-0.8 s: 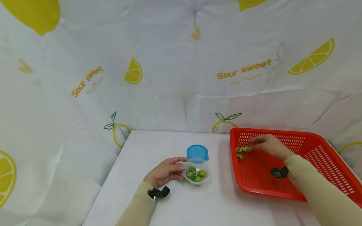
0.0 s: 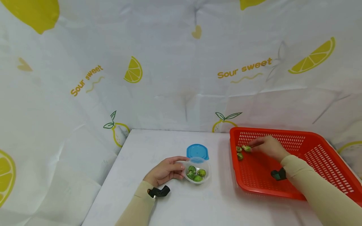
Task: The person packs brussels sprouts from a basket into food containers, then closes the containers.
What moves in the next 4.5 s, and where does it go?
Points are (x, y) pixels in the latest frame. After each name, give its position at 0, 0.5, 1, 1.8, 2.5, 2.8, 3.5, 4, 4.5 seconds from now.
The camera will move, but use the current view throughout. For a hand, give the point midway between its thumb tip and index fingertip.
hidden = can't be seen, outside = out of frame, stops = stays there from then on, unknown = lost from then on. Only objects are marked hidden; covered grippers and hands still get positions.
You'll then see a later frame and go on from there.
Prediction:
brussels sprout: (247, 149) (247, 149) (246, 150) (248, 149) (252, 145) (254, 146) (251, 143) (222, 148) (201, 160)
right hand: (255, 149) (254, 150) (253, 151) (253, 149) (258, 145) (260, 146) (256, 142) (227, 147) (207, 159)

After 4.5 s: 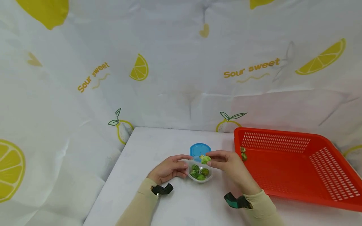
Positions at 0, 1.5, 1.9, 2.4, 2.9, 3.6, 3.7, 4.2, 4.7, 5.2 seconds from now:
brussels sprout: (205, 159) (201, 170) stops
brussels sprout: (243, 150) (243, 150) (243, 150) (243, 150) (243, 150) (243, 149) (243, 149) (244, 149) (245, 149) (253, 141)
right hand: (211, 159) (207, 168) (214, 159) (246, 142) (253, 143) (249, 147) (249, 147) (248, 148) (250, 147) (259, 139)

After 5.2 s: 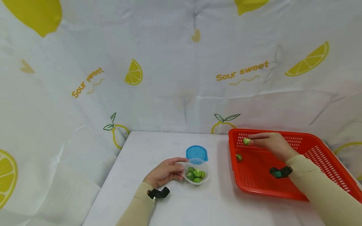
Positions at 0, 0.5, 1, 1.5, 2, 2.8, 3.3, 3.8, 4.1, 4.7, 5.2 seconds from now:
brussels sprout: (247, 141) (247, 140) (225, 145) (200, 156) (196, 164) stops
right hand: (253, 139) (254, 139) (232, 143) (207, 153) (203, 162) (204, 164) (214, 159) (244, 145) (251, 147) (247, 152) (245, 155)

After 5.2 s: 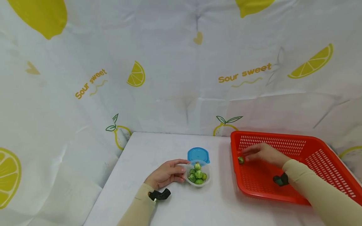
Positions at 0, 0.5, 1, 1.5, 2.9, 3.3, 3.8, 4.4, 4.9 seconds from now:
brussels sprout: (241, 160) (241, 160) (241, 160) (241, 160) (245, 155) (251, 149) (244, 150) (223, 155) (203, 167)
right hand: (247, 157) (245, 158) (245, 159) (245, 160) (249, 156) (254, 150) (248, 151) (227, 156) (207, 168)

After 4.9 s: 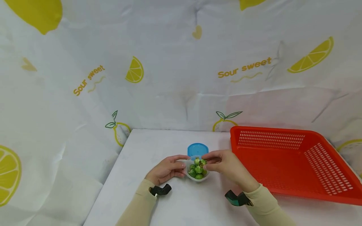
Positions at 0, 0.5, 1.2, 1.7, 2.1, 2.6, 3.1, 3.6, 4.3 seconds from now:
brussels sprout: (203, 163) (200, 170) (201, 171) (200, 173) stops
blue plastic lid: (198, 151) (198, 151) (198, 151) (198, 151) (198, 151) (198, 151) (198, 151) (197, 149) (196, 142)
left hand: (191, 162) (192, 162) (192, 162) (192, 162) (191, 162) (188, 154) (188, 144) (190, 146) (192, 143)
right hand: (207, 164) (204, 173) (205, 174) (205, 174) (205, 169) (216, 145) (217, 146) (217, 148) (216, 143)

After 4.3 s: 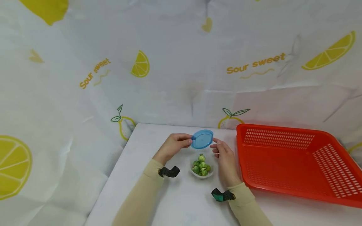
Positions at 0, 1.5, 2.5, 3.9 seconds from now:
blue plastic lid: (202, 139) (202, 162) stops
left hand: (197, 140) (195, 155) (196, 160) (197, 159)
right hand: (222, 141) (219, 158) (218, 161) (218, 162)

